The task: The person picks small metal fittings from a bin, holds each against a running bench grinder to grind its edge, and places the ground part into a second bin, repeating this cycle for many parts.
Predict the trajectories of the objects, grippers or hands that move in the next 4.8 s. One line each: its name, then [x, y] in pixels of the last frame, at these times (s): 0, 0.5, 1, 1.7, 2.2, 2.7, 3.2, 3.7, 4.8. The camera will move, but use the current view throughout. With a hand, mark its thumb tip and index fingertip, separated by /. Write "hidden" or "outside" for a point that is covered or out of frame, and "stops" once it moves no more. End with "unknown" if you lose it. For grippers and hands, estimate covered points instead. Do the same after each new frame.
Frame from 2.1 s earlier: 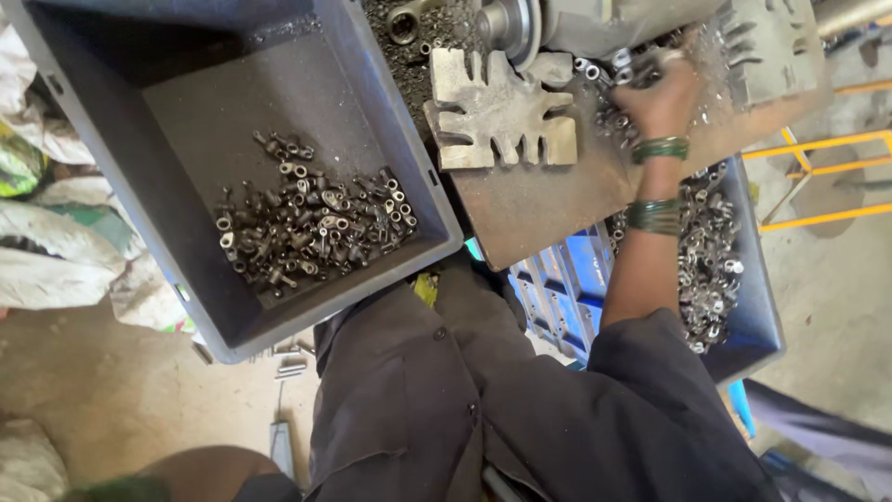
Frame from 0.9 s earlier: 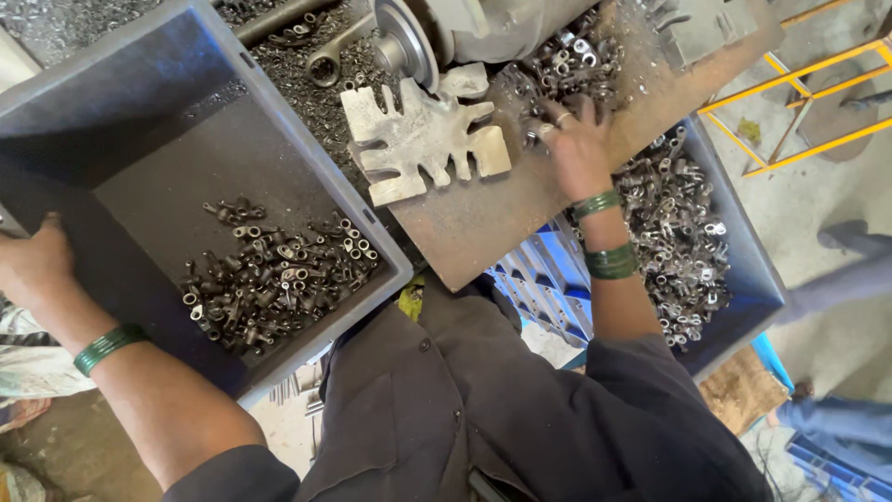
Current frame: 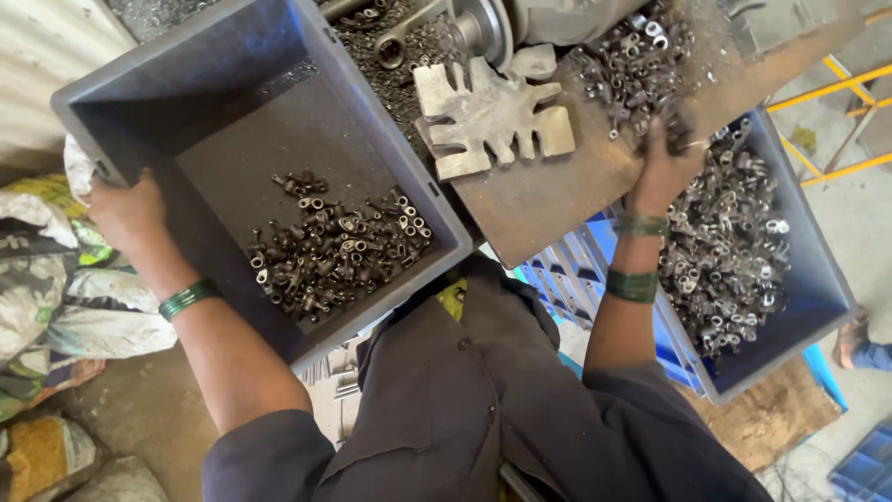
left hand: [150, 162]/[93, 169] [148, 154]/[101, 136] [149, 138]/[115, 152] [140, 149]/[105, 147] [143, 146]/[108, 145] stops
right hand: [654, 116]/[674, 100] [574, 129]/[582, 112] [575, 123]/[585, 111] [454, 166]/[466, 111] [438, 137]/[462, 80] [433, 111]/[453, 58] [426, 132]/[445, 119] [473, 170]/[472, 119] [554, 100]/[561, 81]

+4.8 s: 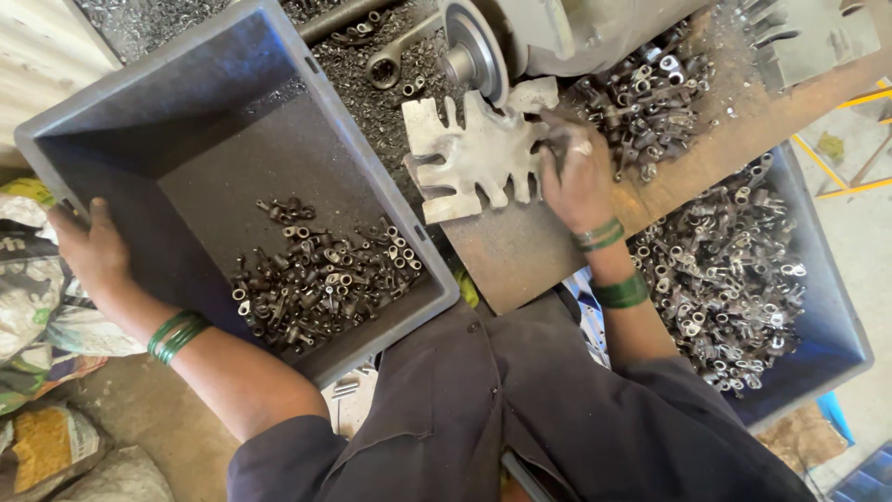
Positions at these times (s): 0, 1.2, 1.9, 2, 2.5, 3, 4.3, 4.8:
left hand: [101, 194]/[58, 192] [100, 190]/[51, 189] [93, 188]/[40, 187] [93, 189]/[42, 189] [101, 203]/[56, 196] unknown
right hand: [540, 154]/[548, 134] [542, 150]/[534, 131] [387, 194]/[410, 120] [387, 228]/[392, 164] [526, 228]/[535, 181] [548, 225]/[576, 181] [501, 319]/[492, 295] [511, 310]/[500, 258]

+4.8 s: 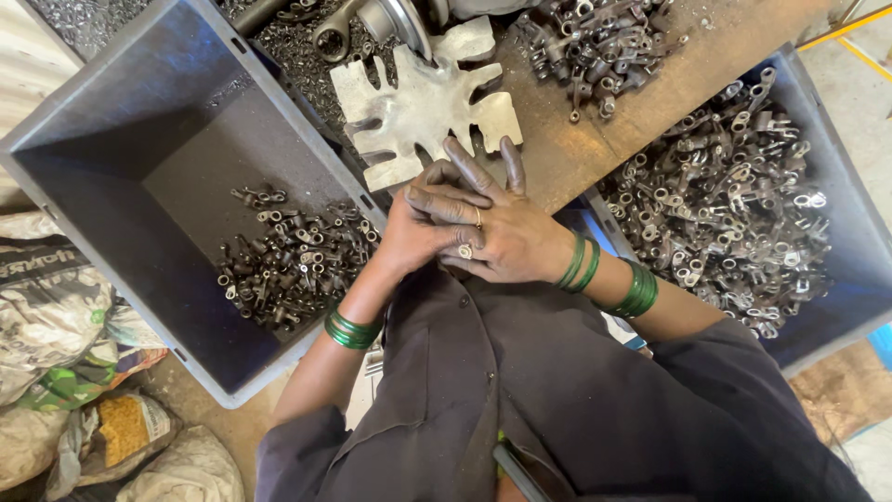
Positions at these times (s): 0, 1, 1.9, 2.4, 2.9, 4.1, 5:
left hand: [482, 230]/[471, 183] [508, 239]/[482, 207] [199, 86]/[245, 61] [445, 208]/[449, 164] [442, 219]/[444, 186] [447, 245]/[469, 215] [448, 231]/[461, 206]
right hand: [444, 258]/[412, 203] [479, 245]/[435, 225] [498, 170]/[466, 140] [455, 217]/[444, 195] [432, 237]/[437, 214] [452, 259]/[452, 246] [467, 238]/[457, 224]

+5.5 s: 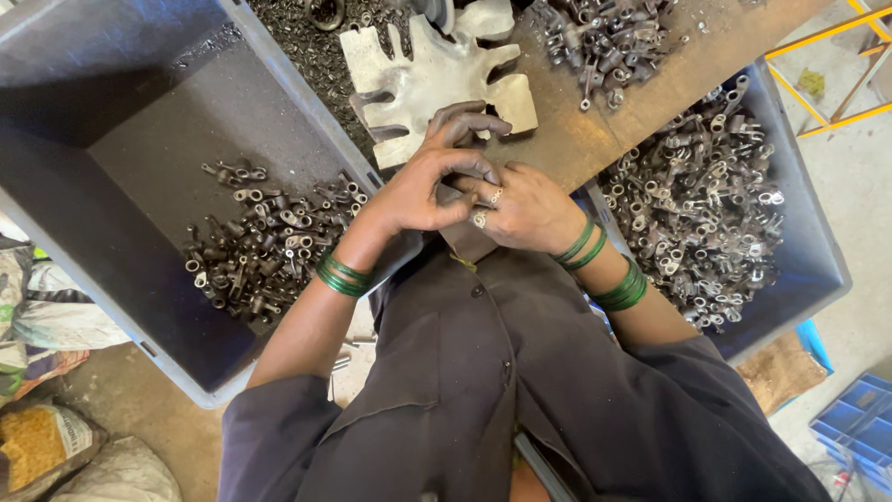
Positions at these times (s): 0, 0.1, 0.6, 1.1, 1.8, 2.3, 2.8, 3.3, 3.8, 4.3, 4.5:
small metal fitting: hidden hidden hidden [590, 77] [469, 49] [462, 30] [463, 29] [458, 43] [465, 35] [462, 41] [459, 40]
left hand: [471, 206]/[484, 182] [467, 186]/[471, 165] [378, 79]/[385, 77] [397, 76]/[399, 72] [415, 87]/[356, 30] [415, 110]/[344, 29] [385, 83]/[351, 24] [392, 82]/[355, 21] stops
right hand: [479, 216]/[469, 203] [491, 205]/[480, 192] [577, 94]/[609, 87] [568, 90]/[588, 76] [470, 70]/[486, 57] [470, 42]/[485, 30] [469, 48]/[486, 35] [468, 59]/[482, 47] [469, 51]/[488, 43] [475, 71]/[482, 62] [462, 58]/[480, 49]

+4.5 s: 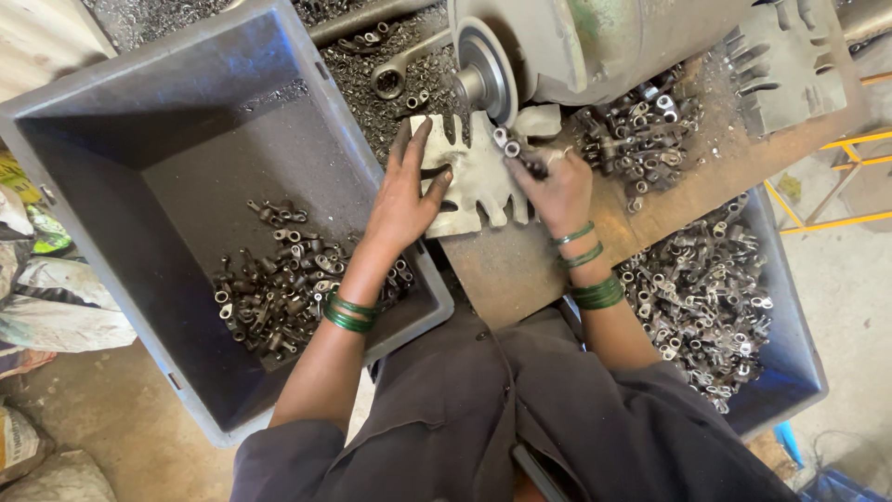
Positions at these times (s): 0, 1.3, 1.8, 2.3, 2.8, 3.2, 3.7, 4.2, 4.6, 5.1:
small metal fitting: [510, 146] [502, 150] [509, 145] [549, 178] [796, 320] hidden hidden hidden hidden hidden
left hand: [450, 177]/[424, 120] [444, 180]/[419, 123] [443, 181]/[416, 121] [436, 185]/[410, 127] [439, 181]/[407, 125] [435, 174]/[404, 124] [442, 171]/[411, 120] [438, 175]/[410, 125] [418, 174]/[382, 120] [414, 174]/[386, 118]
right hand: [510, 161]/[527, 157] [513, 172]/[527, 167] [510, 160]/[528, 158] [544, 201]/[553, 207] [868, 406]/outside [649, 197]/[665, 194] [647, 152]/[652, 135] [676, 67]/[691, 71] [644, 69]/[684, 77] [621, 136]/[650, 129]

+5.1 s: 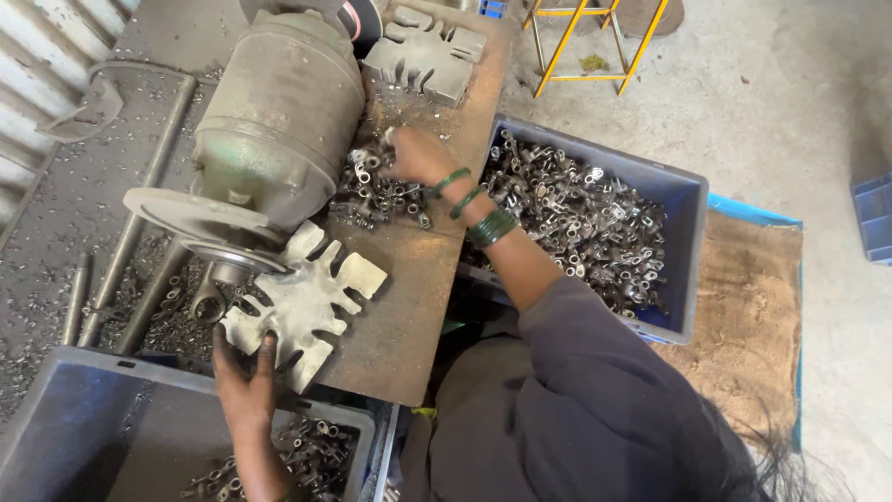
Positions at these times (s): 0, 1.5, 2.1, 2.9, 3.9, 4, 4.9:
small metal fitting: [389, 142] [356, 274] [321, 250] [321, 251] [328, 262] [324, 263] hidden
left hand: [271, 340]/[217, 326] [295, 320]/[248, 310] [297, 316]/[247, 306] [299, 320]/[245, 310] [309, 318]/[245, 310] [306, 314]/[242, 305] [298, 320]/[236, 314]
right hand: [376, 178]/[390, 154] [364, 286]/[358, 267] [329, 261]/[334, 246] [329, 260]/[335, 246] [341, 275]/[345, 261] [339, 274]/[343, 260] [520, 205]/[541, 192]

